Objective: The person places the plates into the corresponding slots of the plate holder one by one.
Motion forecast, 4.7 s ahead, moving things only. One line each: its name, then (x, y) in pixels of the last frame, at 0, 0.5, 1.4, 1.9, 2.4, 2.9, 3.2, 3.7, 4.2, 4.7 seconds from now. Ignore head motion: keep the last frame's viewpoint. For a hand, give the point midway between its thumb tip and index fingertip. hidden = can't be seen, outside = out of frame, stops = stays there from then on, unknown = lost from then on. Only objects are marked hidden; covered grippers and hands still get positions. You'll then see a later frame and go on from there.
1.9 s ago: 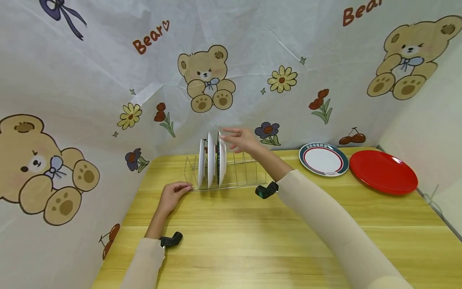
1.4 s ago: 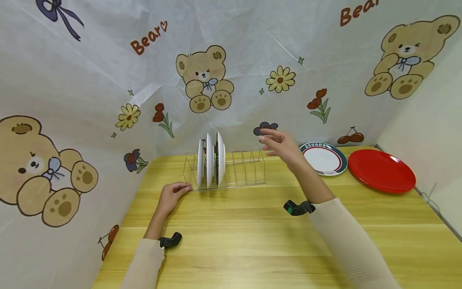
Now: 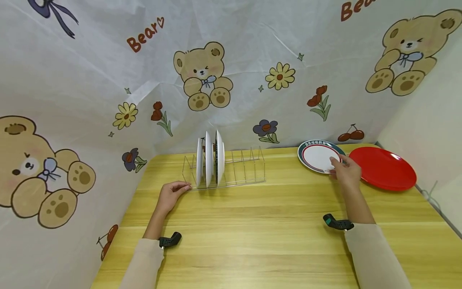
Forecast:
white plate with green and red rim: (321, 157) (322, 157) (323, 156) (317, 161) (315, 161) (313, 162) (311, 163) (310, 157) (307, 149) (293, 148)
right hand: (340, 156) (349, 160) (346, 165) (344, 166) (337, 165) (335, 165) (333, 162) (333, 153) (334, 145) (318, 139)

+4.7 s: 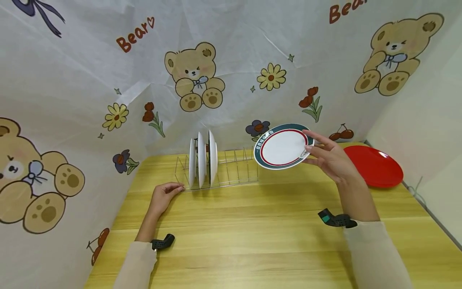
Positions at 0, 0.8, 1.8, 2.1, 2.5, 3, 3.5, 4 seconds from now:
white plate with green and red rim: (284, 147) (248, 145) (231, 149) (230, 149) (229, 148) (225, 151) (224, 158) (224, 159)
right hand: (309, 139) (262, 135) (236, 135) (234, 135) (232, 135) (227, 135) (222, 139) (222, 140)

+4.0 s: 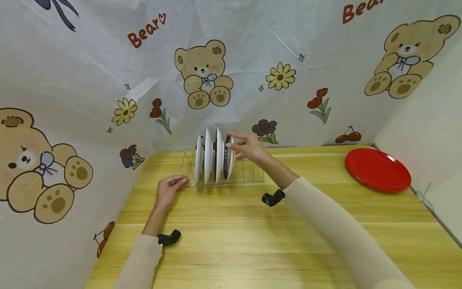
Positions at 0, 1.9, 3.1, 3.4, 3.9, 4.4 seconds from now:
red plate: (378, 169) (378, 169) (382, 172) (377, 172) (371, 164) (354, 155)
right hand: (229, 138) (424, 175) (413, 182) (410, 176) (405, 164) (388, 151)

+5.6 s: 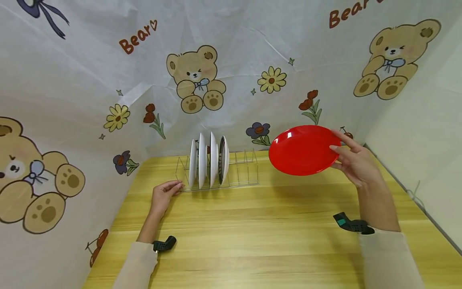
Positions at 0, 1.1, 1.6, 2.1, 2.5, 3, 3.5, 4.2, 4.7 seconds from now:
red plate: (305, 150) (260, 149) (249, 147) (243, 148) (240, 147) (234, 150) (233, 157) stops
right hand: (335, 137) (279, 129) (264, 127) (253, 126) (247, 125) (235, 129) (231, 138) (252, 141) (260, 160)

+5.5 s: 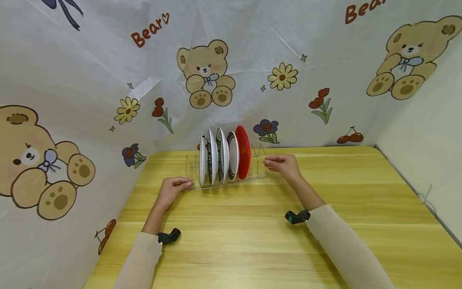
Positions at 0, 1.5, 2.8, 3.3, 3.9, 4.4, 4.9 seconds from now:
white plate with green and red rim: (233, 156) (246, 156) (252, 152) stops
red plate: (243, 153) (253, 150) (255, 143) (255, 143) (252, 142) stops
wire plate rack: (227, 168) (235, 176) (242, 181) (242, 182) (244, 183) (247, 184) (252, 183)
left hand: (193, 182) (214, 201) (245, 213) (223, 209) (225, 207) (235, 214) (243, 215)
right hand: (270, 160) (276, 153) (281, 155) (280, 155) (281, 154) (289, 159) (284, 197)

